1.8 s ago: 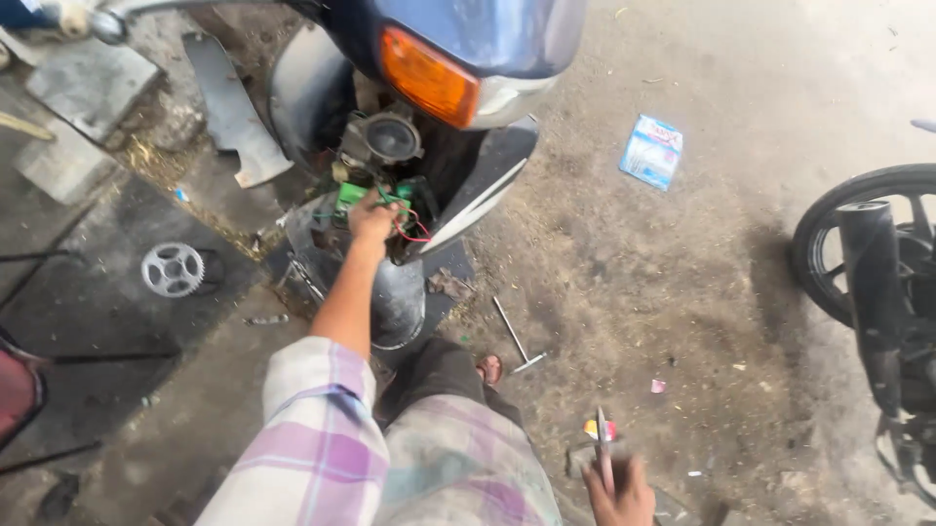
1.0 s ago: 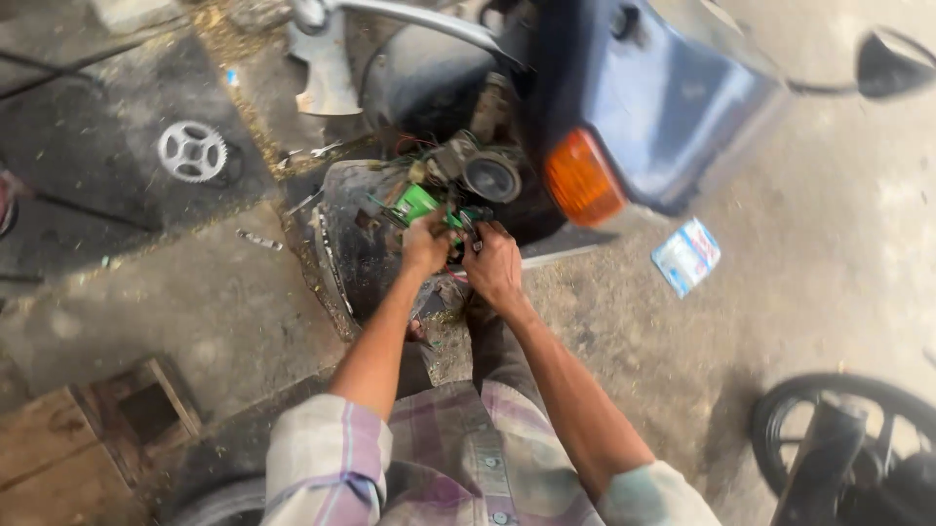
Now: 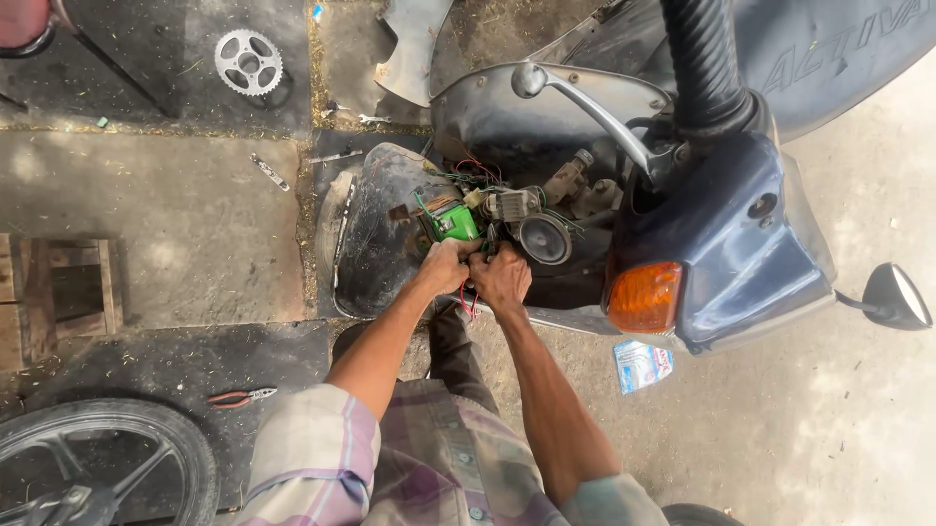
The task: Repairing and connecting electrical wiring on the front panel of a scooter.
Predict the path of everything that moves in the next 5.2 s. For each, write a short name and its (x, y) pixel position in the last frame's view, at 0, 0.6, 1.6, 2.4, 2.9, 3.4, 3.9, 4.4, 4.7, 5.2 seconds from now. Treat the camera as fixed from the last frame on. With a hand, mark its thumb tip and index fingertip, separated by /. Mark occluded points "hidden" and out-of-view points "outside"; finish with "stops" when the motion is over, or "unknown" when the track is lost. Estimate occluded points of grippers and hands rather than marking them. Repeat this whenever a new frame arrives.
red-handled pliers: (488, 251) (489, 314) (478, 312) (479, 300) (475, 307) (476, 303) (476, 303) (478, 295) stops
left hand: (462, 265)/(480, 240) (477, 271)/(483, 247) (469, 278)/(484, 260) (470, 276)/(485, 260) (469, 276)/(482, 261) (470, 277)/(482, 261) (471, 278)/(478, 260) stops
right hand: (481, 254)/(495, 257) (481, 316)/(492, 290) (479, 304)/(482, 292) (472, 298)/(467, 304) (478, 295)/(474, 296) (483, 292)/(465, 300) (480, 295)/(475, 309) (480, 290)/(474, 301) stops

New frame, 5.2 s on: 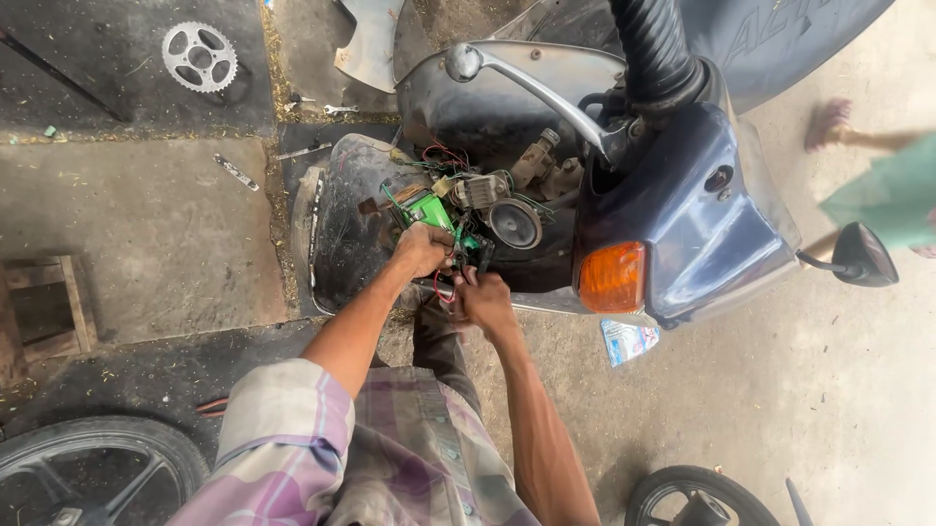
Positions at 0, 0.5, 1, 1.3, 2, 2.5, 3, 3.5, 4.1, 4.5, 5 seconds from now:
red-handled pliers: (462, 275) (455, 283) (454, 282) (471, 283) (481, 299) (484, 279) (483, 276) (483, 277) (489, 278) (491, 280) (497, 286)
red and green wires: (443, 276) (443, 275) (444, 275) (448, 291) (455, 282) (464, 276) stops
right hand: (456, 272)/(453, 288) (458, 272)/(449, 282) (461, 268)/(445, 279) (472, 261)/(467, 279) (455, 302)/(477, 308) (453, 289)/(478, 277) (446, 290)/(474, 276) (449, 288)/(478, 277) (451, 293)/(471, 286) (452, 292)/(472, 284) (462, 296)/(472, 278)

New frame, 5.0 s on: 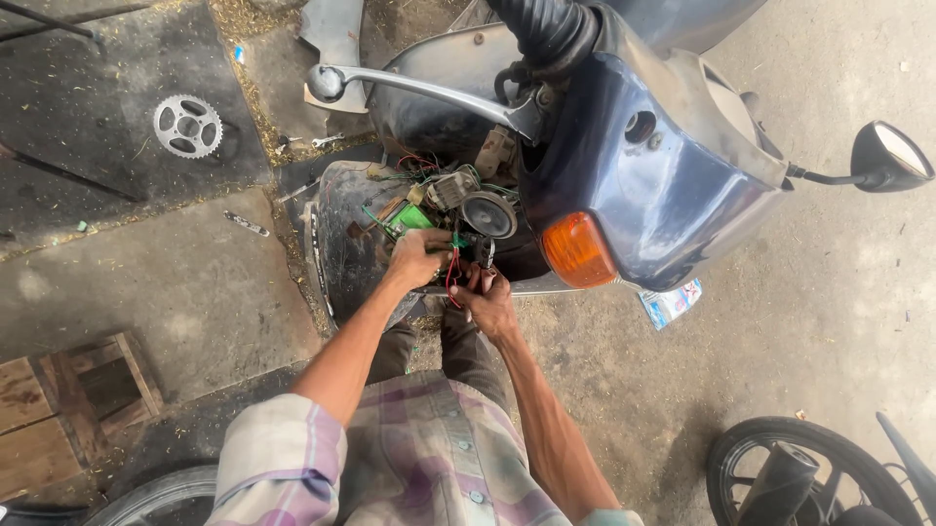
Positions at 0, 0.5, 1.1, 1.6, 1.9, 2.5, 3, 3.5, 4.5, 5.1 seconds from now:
red-handled pliers: (486, 272) (485, 271) (480, 270) (474, 264) (489, 265) (483, 265) (480, 264) (485, 260) (477, 259) (465, 266)
red and green wires: (453, 267) (452, 270) (448, 272) (450, 269) (456, 260) (455, 269) (449, 268) (450, 276) (448, 282) (438, 291)
left hand: (448, 255)/(451, 237) (449, 254)/(448, 245) (444, 246)/(438, 241) (439, 239)/(434, 230) (441, 243)/(443, 225) (454, 244)/(444, 231) (444, 234)/(440, 225) (451, 251)/(449, 251) (450, 282)/(444, 284) (444, 280)/(444, 289)
right hand: (452, 290)/(460, 269) (451, 292)/(463, 274) (448, 294)/(459, 279) (449, 294)/(461, 266) (454, 287)/(467, 269) (451, 291)/(467, 269) (451, 288)/(466, 265) (455, 276)/(466, 261) (461, 281)/(462, 268) (446, 260)/(456, 260)

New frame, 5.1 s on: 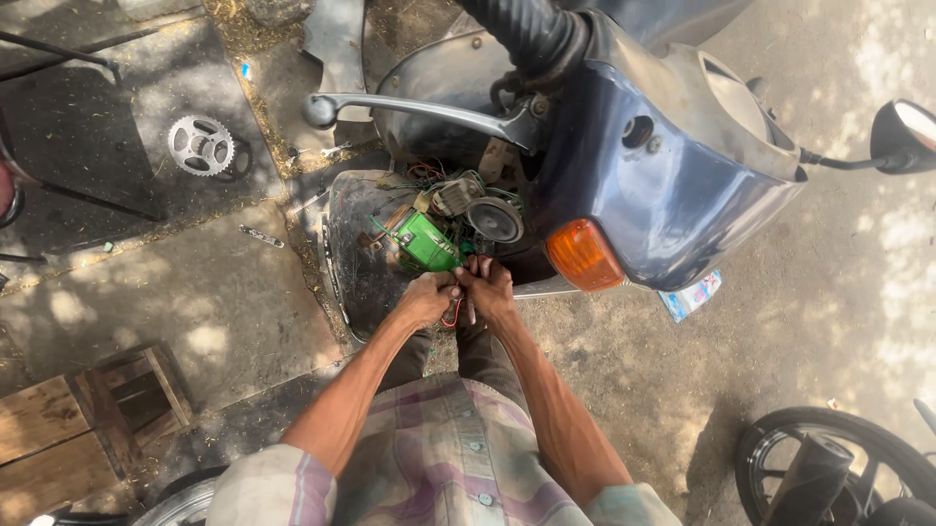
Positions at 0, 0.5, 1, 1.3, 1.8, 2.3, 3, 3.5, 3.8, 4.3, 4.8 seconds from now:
red-handled pliers: (478, 272) (476, 267) (486, 307) (479, 307) (483, 309) (480, 321) (483, 309) (478, 303) (485, 304) (484, 313) (490, 302)
red and green wires: (453, 298) (458, 282) (467, 287) (459, 284) (463, 284) (465, 296) (470, 291) stops
left hand: (458, 287)/(459, 296) (453, 291)/(453, 299) (465, 301)/(463, 286) (458, 256)/(460, 264) (460, 242)/(462, 247) (458, 242)/(463, 246) (461, 279)/(458, 273) (459, 270)/(461, 276) (455, 261)/(456, 271) (453, 261)/(457, 268) (466, 238)/(474, 245)
right hand: (459, 267)/(469, 266) (457, 268)/(464, 268) (461, 318)/(471, 313) (457, 309)/(463, 303) (460, 303)/(460, 321) (457, 318)/(459, 328) (463, 312)/(462, 313) (460, 311)/(462, 311) (465, 299)/(468, 317) (464, 309)/(467, 313) (464, 298)/(467, 307)

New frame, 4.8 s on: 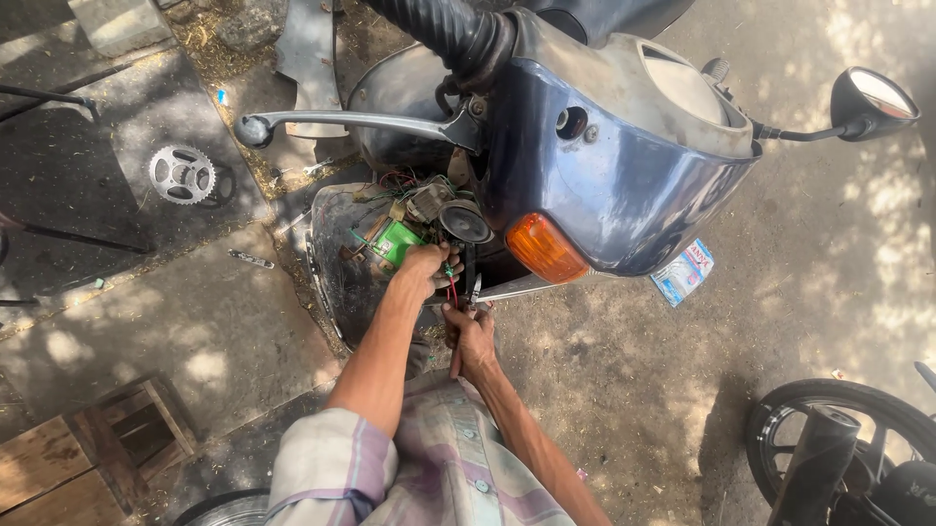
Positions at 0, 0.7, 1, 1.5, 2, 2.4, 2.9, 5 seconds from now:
red-handled pliers: (472, 305) (471, 309) (469, 307) (466, 306) (464, 306) (464, 309) (444, 321) hidden
left hand: (447, 244)/(454, 250) (443, 245)/(445, 247) (439, 265)/(441, 263) (447, 274)/(446, 266) (448, 278)/(443, 261) (394, 179)/(387, 174) (452, 279)/(448, 268) (474, 307)/(477, 310)
right hand: (445, 304)/(450, 313) (444, 309)/(450, 322) (444, 311)/(448, 317) (443, 317)/(446, 309) (442, 314)/(447, 313) (441, 322)/(445, 320) (437, 326)/(446, 309) unknown

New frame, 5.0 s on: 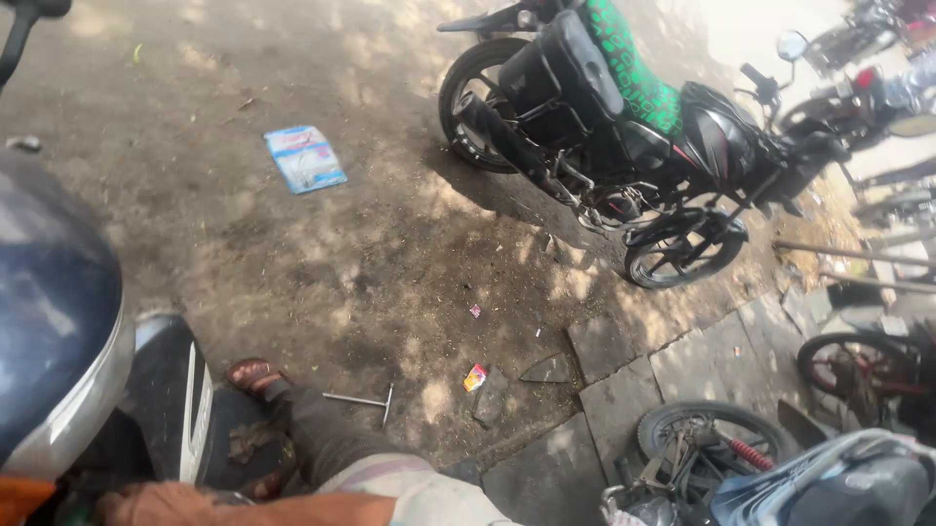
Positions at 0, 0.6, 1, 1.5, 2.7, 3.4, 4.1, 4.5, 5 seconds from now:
red-handled pliers: hidden (188, 412) (193, 404) (176, 395) (172, 396) (181, 406) (187, 411) (194, 407) (195, 410)
red and green wires: hidden (205, 454) (186, 432) (203, 434) (194, 435) (188, 438) (168, 434) (176, 425) (177, 430)
left hand: (211, 437)/(219, 432) (153, 457)/(151, 458) (155, 429)/(152, 437) (162, 433)/(163, 424) (151, 439)/(153, 438) (131, 461)/(127, 452) (141, 446)/(132, 431) (152, 438)/(146, 430) (138, 438)/(130, 430)

